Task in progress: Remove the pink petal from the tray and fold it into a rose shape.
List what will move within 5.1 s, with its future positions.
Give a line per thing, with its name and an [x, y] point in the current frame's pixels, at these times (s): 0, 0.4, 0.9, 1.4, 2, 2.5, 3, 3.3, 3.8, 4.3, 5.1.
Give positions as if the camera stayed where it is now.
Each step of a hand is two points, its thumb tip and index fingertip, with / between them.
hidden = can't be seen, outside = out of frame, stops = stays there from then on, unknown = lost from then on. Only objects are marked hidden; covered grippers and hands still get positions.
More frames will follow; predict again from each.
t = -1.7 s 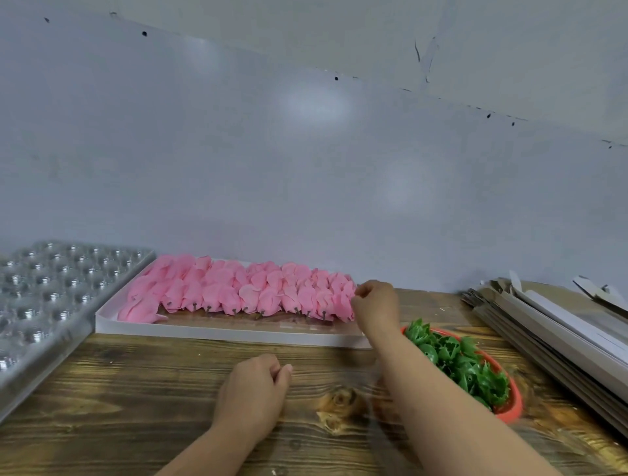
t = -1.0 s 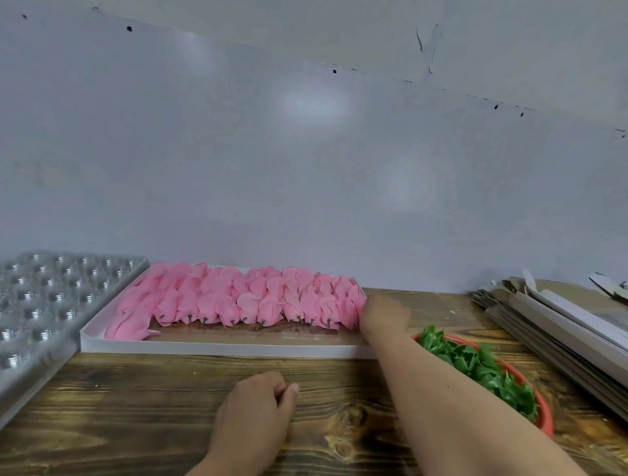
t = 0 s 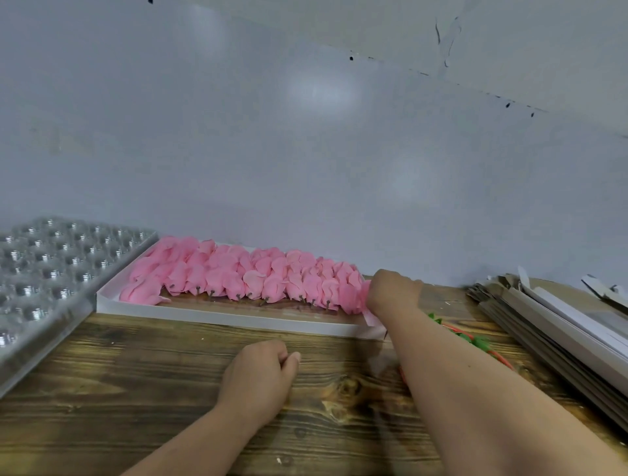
pink fabric petal bud: [366, 302] [346, 319] [310, 376] [317, 386] [312, 381] [317, 403] [318, 373] [328, 337] [309, 337] [293, 337] [303, 346]
left hand: [296, 345]/[282, 370] [311, 347]/[289, 361] [354, 399]/[308, 291] [332, 396]/[320, 326] [320, 387]/[313, 376] [335, 422]/[335, 413] [300, 332]/[335, 384] [347, 391]/[344, 353] [329, 346]/[338, 345] [292, 323]/[318, 321] [287, 311]/[342, 333]
right hand: [381, 286]/[376, 287] [356, 301]/[361, 298] [324, 371]/[328, 369] [329, 376]/[336, 378] [321, 373]/[316, 365] [321, 400]/[305, 364] [326, 376]/[316, 354] [336, 340]/[324, 333] [314, 345]/[303, 350] [299, 356]/[299, 347] [295, 366]/[297, 350]

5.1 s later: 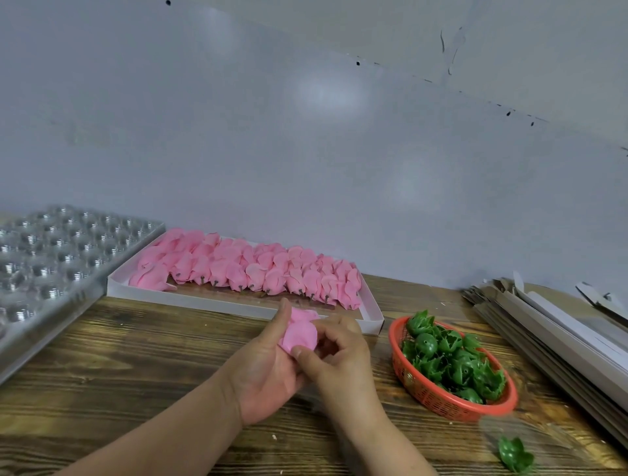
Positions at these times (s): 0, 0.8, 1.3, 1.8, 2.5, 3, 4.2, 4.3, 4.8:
pink fabric petal bud: [299, 332] [296, 351] [295, 349] [299, 334] [296, 325] [289, 324] [284, 333] stops
left hand: [286, 299]/[337, 322] [301, 323]/[328, 331] [288, 303]/[337, 333] [312, 328]/[328, 324] [301, 319]/[329, 325] [314, 324]/[341, 337] [308, 315]/[320, 328] [302, 311]/[321, 328] [316, 332]/[322, 343]
right hand: [292, 350]/[294, 334] [292, 357]/[290, 342] [305, 351]/[309, 354] [317, 336]/[321, 337] [293, 346]/[303, 331] [288, 343]/[305, 328] [284, 352]/[287, 314] [285, 349]/[290, 330] [285, 348]/[291, 304]

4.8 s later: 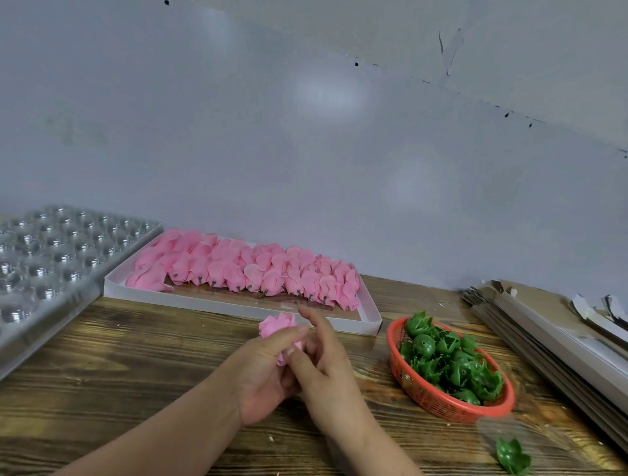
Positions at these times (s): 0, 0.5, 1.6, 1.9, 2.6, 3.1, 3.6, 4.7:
left hand: [313, 334]/[319, 344] [299, 317]/[309, 332] [305, 319]/[325, 330] [306, 320]/[327, 328] [313, 321]/[332, 326] [312, 325]/[325, 326] [314, 322]/[333, 334] [323, 334]/[340, 341]
right hand: [282, 349]/[288, 305] [271, 363]/[281, 342] [273, 349]/[277, 349] [276, 352]/[282, 347] [286, 355]/[288, 353] [284, 356]/[280, 363] [277, 353]/[286, 341] [281, 355]/[295, 367]

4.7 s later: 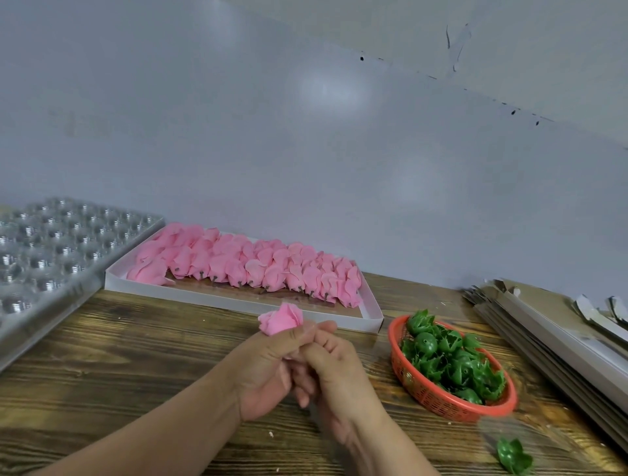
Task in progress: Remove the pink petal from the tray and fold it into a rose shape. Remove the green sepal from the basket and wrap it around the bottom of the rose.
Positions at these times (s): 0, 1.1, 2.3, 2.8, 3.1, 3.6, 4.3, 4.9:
pink fabric petal bud: [282, 322] [279, 328] [279, 329] [282, 325] [281, 331] [287, 328] [292, 339] [292, 342]
left hand: [325, 329]/[342, 337] [305, 308]/[312, 328] [302, 307]/[304, 335] [308, 310]/[326, 344] [304, 306]/[312, 336] [312, 313]/[318, 341] [309, 312]/[313, 353] [311, 317]/[314, 353]
right hand: [283, 350]/[297, 362] [277, 347]/[287, 341] [275, 358]/[283, 355] [281, 354]/[284, 372] [284, 356]/[297, 366] [287, 346]/[279, 349] [427, 342]/[429, 348] [438, 373]/[437, 376]

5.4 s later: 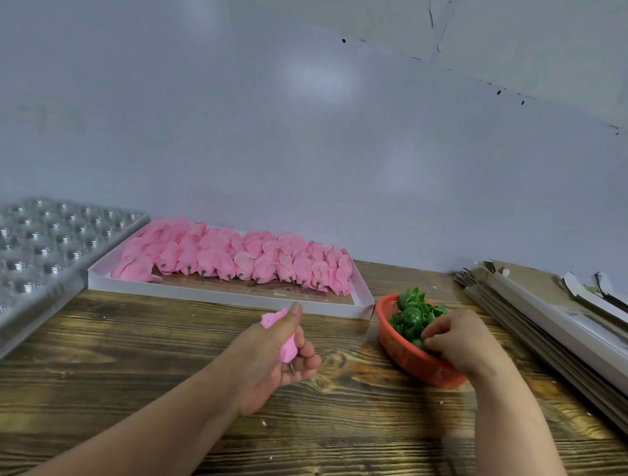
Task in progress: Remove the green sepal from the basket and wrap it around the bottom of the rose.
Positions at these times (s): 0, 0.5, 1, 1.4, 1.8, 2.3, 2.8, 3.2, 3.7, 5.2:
pink fabric petal bud: [282, 335] [281, 336] [281, 338] [281, 338] [282, 338] [282, 336] [279, 330] [274, 326] [257, 311] [262, 315]
green plastic sepal: hidden [431, 324] [422, 333] [419, 326] [406, 328] [394, 297] [317, 337] [309, 323] [322, 314] [284, 333]
left hand: [302, 306]/[303, 344] [303, 311]/[304, 346] [302, 311]/[303, 346] [303, 313]/[305, 347] [304, 312]/[306, 347] [301, 311]/[306, 345] [298, 301]/[306, 331] [293, 298]/[299, 333] [267, 281]/[279, 306] [272, 284]/[300, 313]
right hand: [427, 342]/[417, 340] [448, 319]/[435, 313] [437, 322]/[430, 315] [442, 317]/[425, 311] [408, 315]/[410, 329] [394, 312]/[401, 318] [321, 351]/[325, 337] [306, 330]/[296, 323] [316, 323]/[320, 310] [274, 345]/[272, 332]

